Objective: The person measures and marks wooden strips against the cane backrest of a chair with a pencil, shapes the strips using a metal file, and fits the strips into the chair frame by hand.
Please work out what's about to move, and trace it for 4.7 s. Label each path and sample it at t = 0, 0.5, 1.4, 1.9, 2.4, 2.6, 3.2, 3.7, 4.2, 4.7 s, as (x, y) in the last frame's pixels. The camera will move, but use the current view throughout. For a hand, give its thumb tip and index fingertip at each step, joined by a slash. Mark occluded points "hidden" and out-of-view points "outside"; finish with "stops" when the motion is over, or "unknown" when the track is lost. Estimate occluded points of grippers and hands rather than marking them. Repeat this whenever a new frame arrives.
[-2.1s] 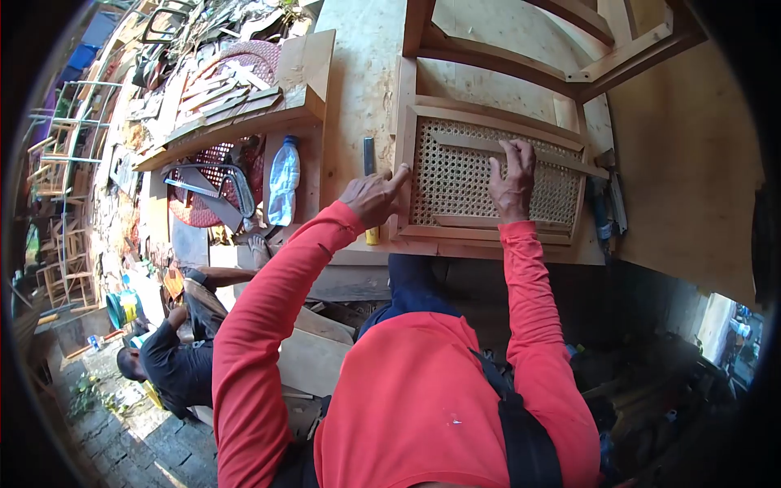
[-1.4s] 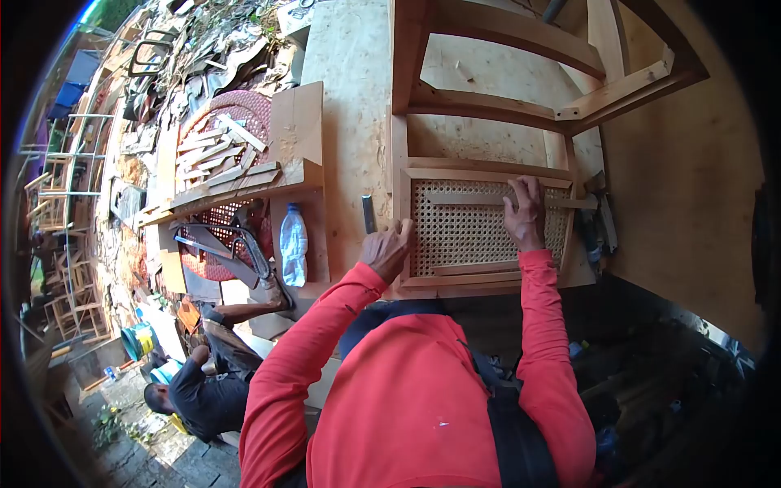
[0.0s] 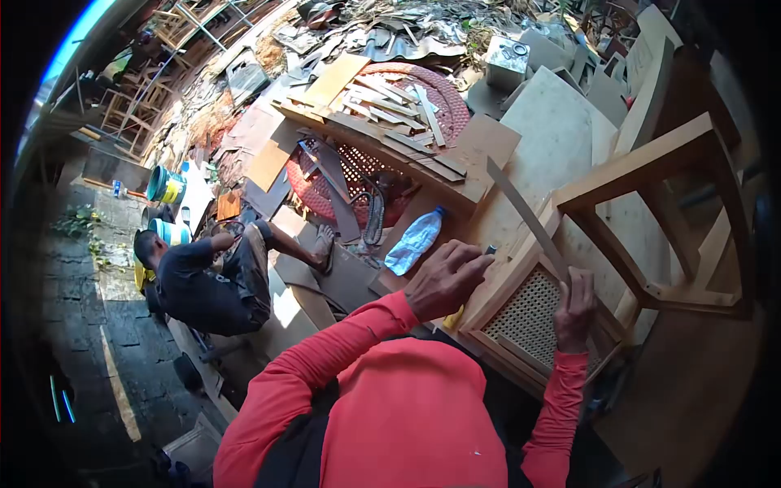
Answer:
long thin wooden strip: (552, 250) (481, 226) (468, 164) (451, 167) (420, 126) (380, 133) (383, 97) (439, 178) (422, 163) (425, 161)
metal-framed hacksaw: (327, 173) (327, 173) (332, 179) (307, 177) (280, 161) (272, 147) (260, 158) (342, 135) (380, 150) (423, 149)
left hand: (478, 279)/(492, 258) (417, 262)/(415, 246) (383, 221)/(368, 200) (324, 204)/(318, 209) (280, 207)/(283, 216) (262, 192)/(265, 199) (232, 203)/(235, 208) (286, 171)/(287, 182) (305, 163)/(305, 159) (350, 148)/(361, 140)
right hand: (563, 284)/(569, 268) (505, 251)/(504, 224) (499, 212)/(495, 192) (455, 184)/(455, 177) (450, 176)/(451, 162) (366, 136)/(369, 120) (384, 103)/(385, 87) (446, 186)/(446, 170) (443, 174)/(442, 162) (436, 169)/(435, 166)

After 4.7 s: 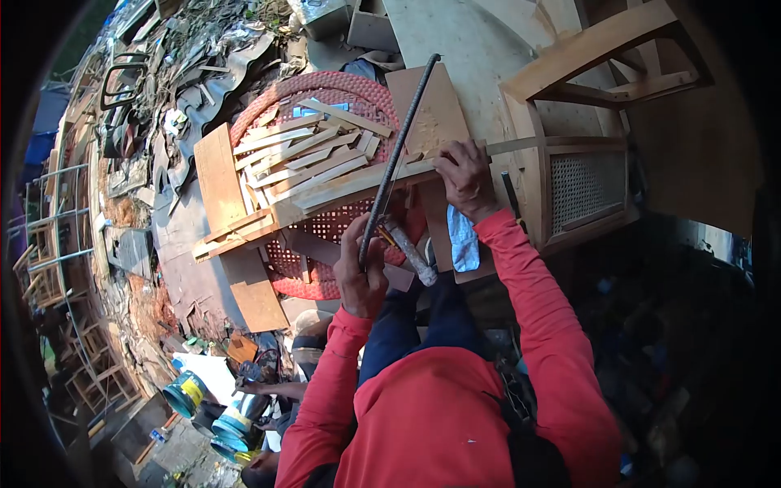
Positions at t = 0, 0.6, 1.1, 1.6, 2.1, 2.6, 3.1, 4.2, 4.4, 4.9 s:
metal-framed hacksaw: (397, 159) (412, 160) (408, 160) (407, 162) (405, 163) (411, 163) (405, 186) (413, 164) stops
left hand: (374, 239)/(368, 219) (382, 237)/(379, 210) (374, 235)/(373, 206) (371, 234)/(372, 206) (370, 234)/(371, 208) (376, 229)/(377, 206) (366, 255)/(368, 230) (375, 228)/(378, 202) (376, 229)/(379, 206) (378, 231)/(381, 210)
right hand: (442, 169)/(441, 168) (438, 174)/(437, 169) (430, 173)/(428, 168) (424, 167)/(430, 179) stops

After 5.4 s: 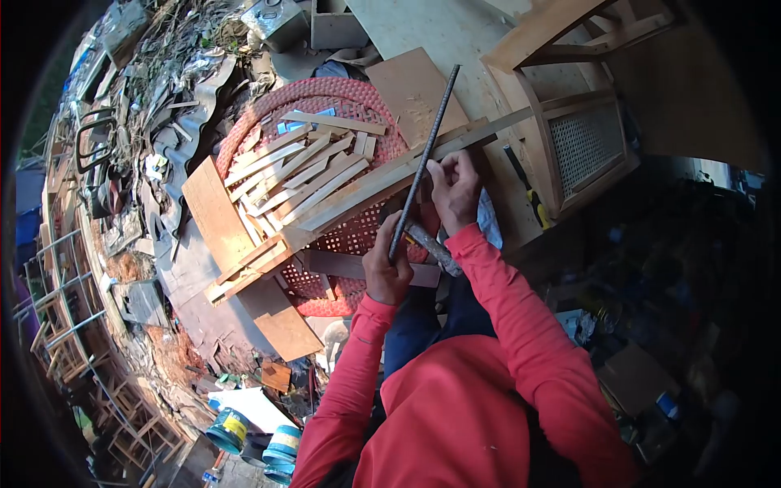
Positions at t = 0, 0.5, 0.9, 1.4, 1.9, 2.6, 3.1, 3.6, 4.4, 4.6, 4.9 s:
metal-framed hacksaw: (425, 161) (422, 156) (421, 168) (419, 176) (410, 206) (427, 155) (412, 188) (402, 215) (415, 182) (413, 184) (431, 143)
left hand: (398, 245)/(396, 214) (400, 233)/(395, 212) (396, 253)/(393, 230) (395, 257)/(391, 233) (384, 283)/(384, 260) (401, 235)/(399, 211) (388, 272)/(388, 250) (381, 288)/(380, 265) (389, 264)/(387, 243) (388, 266)/(388, 243) (407, 219)/(404, 196)
right hand: (426, 160)/(440, 166) (440, 162)/(442, 149) (438, 159)/(445, 151) (440, 162)/(445, 153) (439, 160)/(447, 155) (441, 161)/(448, 153) stops

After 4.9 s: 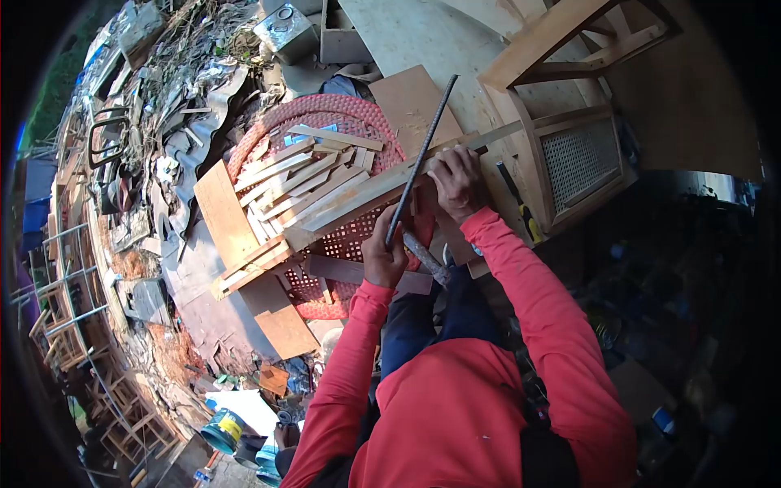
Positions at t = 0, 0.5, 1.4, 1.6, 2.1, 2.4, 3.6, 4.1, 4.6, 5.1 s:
metal-framed hacksaw: (421, 159) (402, 203) (420, 159) (407, 196) (415, 173) (406, 192) (420, 164) (419, 158) (413, 182) (421, 143)
left hand: (397, 228)/(395, 206) (376, 284)/(376, 259) (399, 224)/(399, 203) (382, 267)/(381, 246) (393, 244)/(388, 223) (386, 261)/(384, 242) (396, 234)/(393, 214) (400, 227)/(399, 207) (394, 254)/(389, 233) (403, 213)/(405, 191)

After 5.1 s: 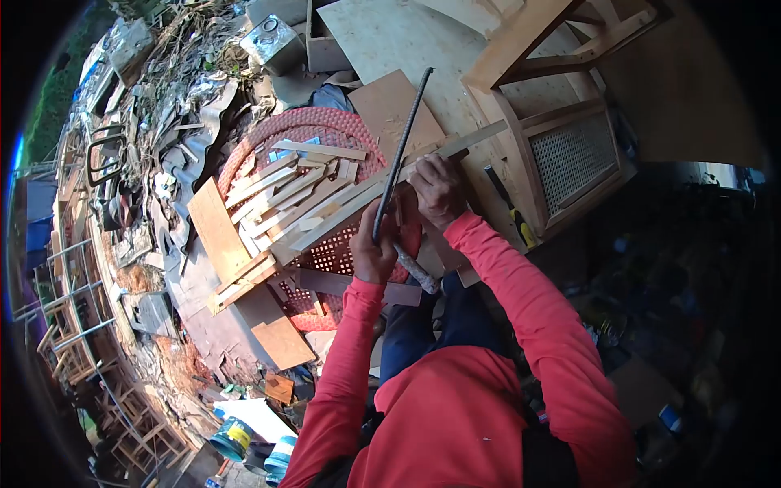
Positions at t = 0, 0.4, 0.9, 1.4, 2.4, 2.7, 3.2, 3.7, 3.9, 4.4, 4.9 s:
long thin wooden strip: (393, 185) (381, 191) (362, 203) (362, 203) (327, 227) (512, 257) (631, 200) (656, 157) (639, 129) (624, 119) (626, 111)
metal-framed hacksaw: (400, 152) (392, 148) (330, 295) (372, 309) (353, 265) stops
thin wooden strip: (588, 184) (588, 184) (588, 184) (588, 184) (588, 184) (588, 184) (588, 184) (588, 184) (589, 183) (583, 187) (519, 162)
short wooden strip offcut: hidden hidden (462, 165) (298, 191) (319, 164) stops
left hand: (383, 226)/(384, 205) (374, 231)/(370, 206) (325, 383)/(315, 365) (353, 386)/(341, 366) (319, 320)/(307, 309) (476, 327)/(476, 314) (545, 280)/(549, 264) (592, 194)/(593, 185) (589, 191)/(588, 183) (590, 194)/(590, 181) (541, 211)/(542, 207)
right hand: (417, 186)/(417, 181) (415, 183)/(417, 179) (422, 166)/(406, 159) (298, 205)/(287, 189) (371, 218)/(364, 211) (538, 253)/(534, 244) (627, 224)/(628, 215) (651, 165)/(651, 163) (635, 140)/(635, 138) (622, 128)/(620, 123) (624, 122)/(622, 117)

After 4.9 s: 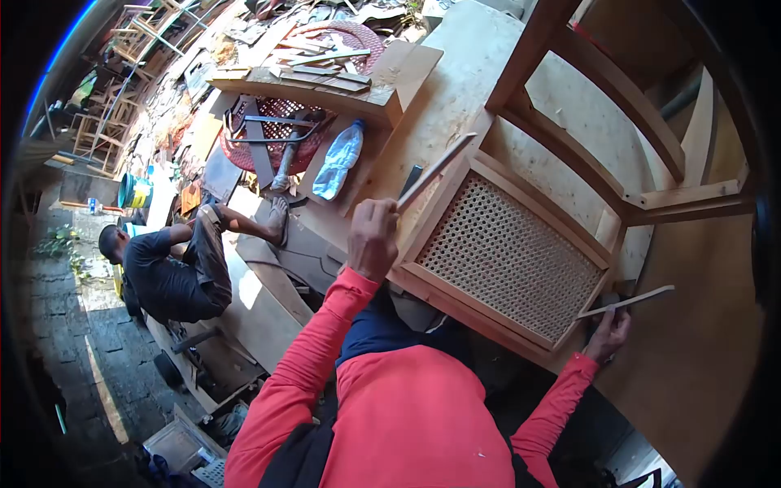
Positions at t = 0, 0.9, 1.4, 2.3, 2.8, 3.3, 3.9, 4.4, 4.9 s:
long thin wooden strip: (626, 301) (592, 311) (584, 307) (581, 309) (580, 308) (580, 310) (592, 309) (584, 307) (585, 304)
thin wooden strip: (433, 172) (388, 205) stops
left hand: (392, 216)/(394, 209) (505, 338)/(523, 327) (508, 339)/(525, 329) (537, 350)/(546, 343) (537, 353)/(548, 347) (539, 353)/(550, 341) (537, 354)/(549, 340) (538, 352)/(546, 345) (575, 311)/(586, 296)
right hand: (612, 307)/(616, 304) (581, 318)/(605, 300) (571, 319)/(591, 299) (572, 316)/(590, 295) (571, 315)/(588, 295) (572, 316)/(590, 296) (578, 319)/(603, 302) (572, 316)/(593, 301) (570, 316)/(589, 302)

